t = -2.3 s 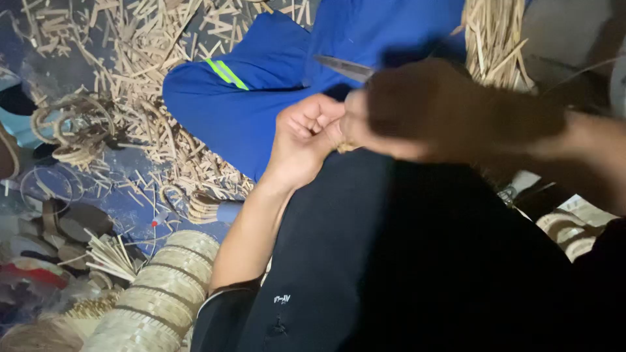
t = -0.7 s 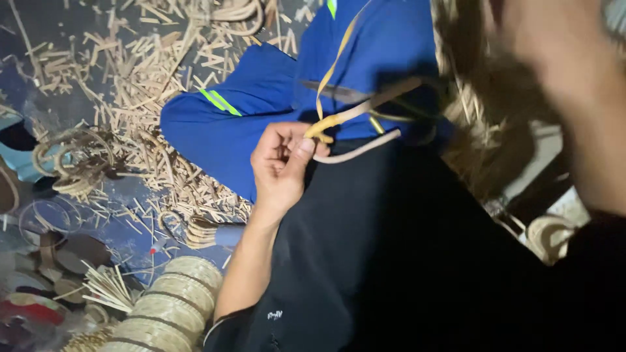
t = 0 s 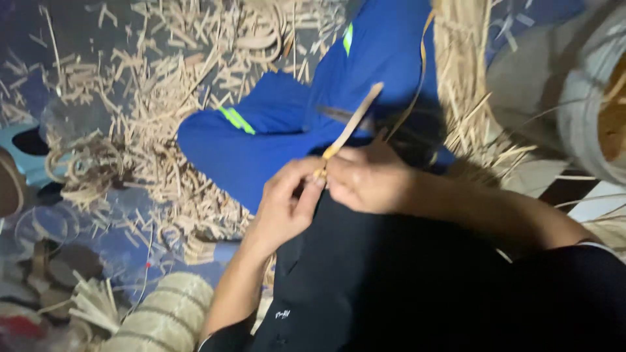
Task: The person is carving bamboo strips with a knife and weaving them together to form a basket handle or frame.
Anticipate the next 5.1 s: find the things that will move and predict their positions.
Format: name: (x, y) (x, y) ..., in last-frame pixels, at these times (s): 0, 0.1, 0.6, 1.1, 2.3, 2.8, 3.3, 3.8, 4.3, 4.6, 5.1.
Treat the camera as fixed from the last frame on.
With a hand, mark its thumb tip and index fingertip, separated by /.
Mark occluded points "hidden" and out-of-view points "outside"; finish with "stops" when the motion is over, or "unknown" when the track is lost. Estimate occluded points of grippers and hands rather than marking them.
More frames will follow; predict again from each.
U-shaped bamboo handle: (330, 154) (326, 162) (305, 174) (228, 138) outside outside outside (171, 100) (214, 112) (211, 97) (222, 127)
long thin yellow binding strip: (416, 93) (409, 84) (419, 88) (267, 139) outside outside outside (185, 115) (210, 115) (227, 132) (229, 136)
left hand: (320, 181)/(321, 165) (321, 193)/(319, 173) (315, 217)/(309, 199) (231, 158)/(225, 146) outside outside outside (175, 129)/(152, 117) (214, 133)/(209, 106) (226, 140)/(204, 126) (222, 150)/(211, 141)
right hand: (333, 183)/(332, 171) (332, 190)/(331, 184) (332, 222)/(336, 206) (292, 133)/(283, 135) (188, 59)/(143, 43) unknown

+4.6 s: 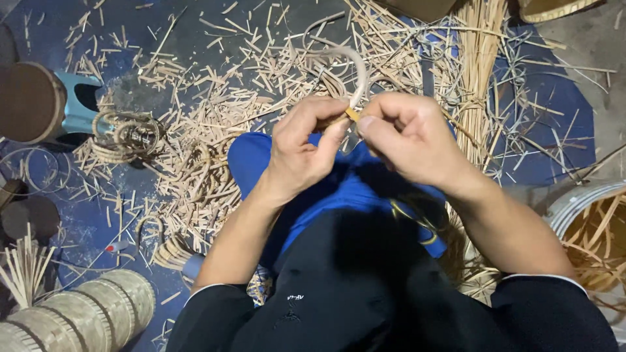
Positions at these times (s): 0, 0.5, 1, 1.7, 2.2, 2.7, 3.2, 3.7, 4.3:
U-shaped bamboo handle: (358, 90) (356, 110) (361, 103) (361, 130) (364, 115) (370, 146) (366, 152) (362, 127) (359, 111)
long thin yellow binding strip: (353, 115) (349, 120) (351, 125) (356, 134) (353, 145) (370, 120) (361, 130) (368, 140) (356, 139)
left hand: (342, 122)/(341, 105) (342, 125)/(343, 114) (330, 116)/(335, 102) (351, 141)/(352, 127) (342, 124)/(348, 115) (348, 152)/(356, 141) (350, 159)/(354, 151) (353, 144)/(352, 130) (332, 124)/(335, 114)
right hand: (365, 124)/(368, 139) (353, 133)/(352, 138) (359, 140)/(355, 138) (367, 155)/(370, 144) (355, 168)/(350, 167) (389, 89)/(390, 95) (367, 98)/(370, 109) (388, 145)/(386, 142) (372, 162)/(366, 165)

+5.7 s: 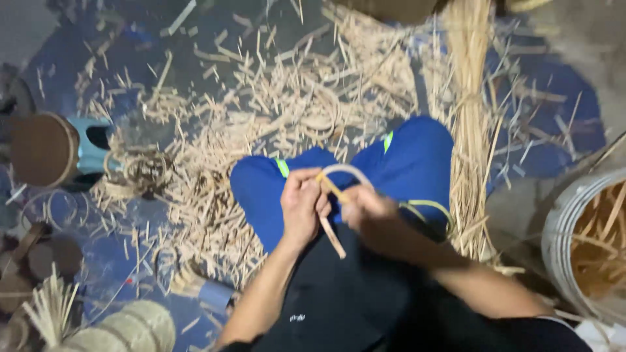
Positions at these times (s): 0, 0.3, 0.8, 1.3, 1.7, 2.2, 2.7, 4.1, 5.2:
U-shaped bamboo handle: (335, 168) (329, 167) (334, 171) (350, 185) (341, 184) (345, 161) (359, 179) (344, 177) (349, 167)
long thin yellow binding strip: (335, 190) (327, 191) (332, 192) (345, 191) (344, 183) (346, 177) (352, 181) (349, 189) (358, 175)
left hand: (314, 182)/(317, 174) (317, 179)/(315, 172) (319, 184)/(318, 175) (334, 194)/(336, 183) (341, 189)/(341, 180) (328, 169)/(330, 158) (342, 180)/(349, 171) (323, 180)/(328, 172) (335, 173)/(339, 162)
right hand: (350, 203)/(350, 201) (339, 210)/(336, 210) (346, 211)/(344, 211) (361, 198)/(357, 202) (361, 192)/(356, 187) (357, 193)/(352, 195) (372, 183)/(365, 186) (363, 197)/(361, 203) (368, 188)/(359, 192)

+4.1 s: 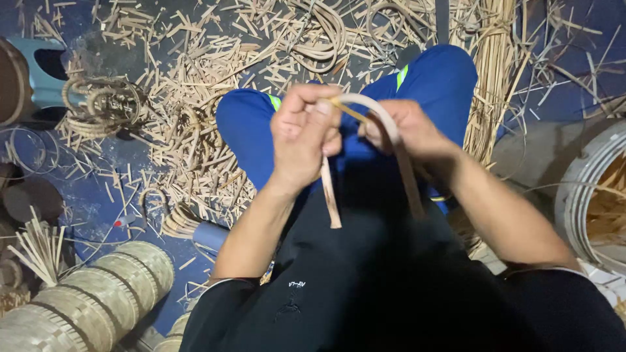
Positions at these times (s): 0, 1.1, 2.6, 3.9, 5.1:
U-shaped bamboo handle: (348, 98) (355, 85) (353, 73) (366, 98) (359, 91)
long thin yellow binding strip: (353, 113) (367, 95) (348, 116) (370, 71) (354, 93)
left hand: (321, 102)/(328, 92) (337, 93)/(343, 78) (335, 81)/(343, 67) (355, 101)/(359, 94) (344, 91)/(349, 82)
right hand: (368, 123)/(365, 131) (379, 113)/(367, 118) (356, 153)/(354, 143) (386, 41)/(389, 37) (369, 105)/(365, 102)

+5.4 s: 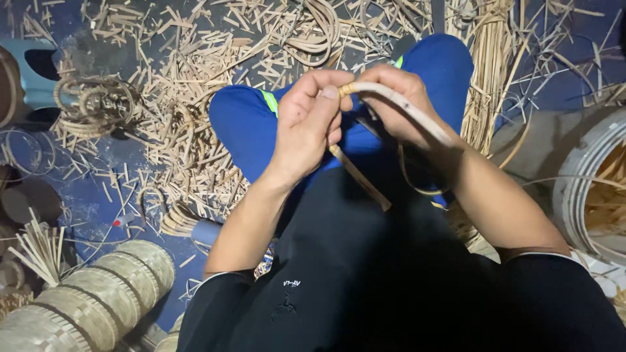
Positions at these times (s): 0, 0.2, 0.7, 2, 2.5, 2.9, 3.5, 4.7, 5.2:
U-shaped bamboo handle: (349, 89) (347, 87) (347, 88) (344, 94) (324, 77) (348, 98) (356, 84) (342, 105) (343, 103)
long thin yellow binding strip: (344, 92) (342, 90) hidden (346, 125) (337, 101) (356, 87) (357, 116) (340, 106) (347, 120)
left hand: (332, 88)/(349, 81) (329, 85)/(345, 76) (348, 92)/(349, 83) (337, 95)/(345, 86) (310, 84)/(320, 73) (335, 102)/(344, 94) (345, 95)/(344, 84) (334, 107)/(340, 99) (335, 103)/(342, 94)
right hand: (360, 92)/(357, 90) (354, 104)/(346, 100) (386, 96)/(379, 81) (365, 170)/(366, 161) (360, 134)/(350, 131) (366, 81)/(365, 81) (359, 147)/(374, 144) (365, 115)/(361, 128) (360, 154)/(369, 159)

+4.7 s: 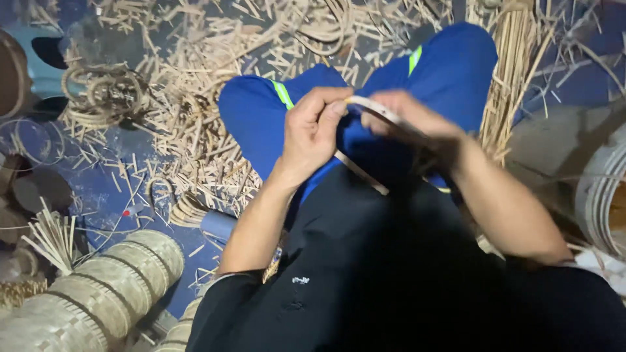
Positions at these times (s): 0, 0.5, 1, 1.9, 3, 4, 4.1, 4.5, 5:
U-shaped bamboo handle: (350, 100) (351, 98) (347, 107) (340, 101) (286, 50) (261, 40) (270, 39) (326, 51) (341, 70)
long thin yellow binding strip: (347, 101) (354, 115) (353, 106) (347, 100) (429, 104) outside (475, 75) (344, 69) (358, 88)
left hand: (341, 102)/(348, 93) (342, 97)/(350, 89) (342, 109)/(343, 107) (339, 102)/(341, 97) (274, 61)/(275, 47) (250, 51)/(252, 37) (262, 54)/(263, 39) (317, 63)/(321, 48) (335, 73)/(340, 62)
right hand: (373, 110)/(369, 124) (367, 150)/(376, 156) (372, 107)/(371, 100) (359, 97)/(362, 88) (453, 84)/(457, 75) outside unknown

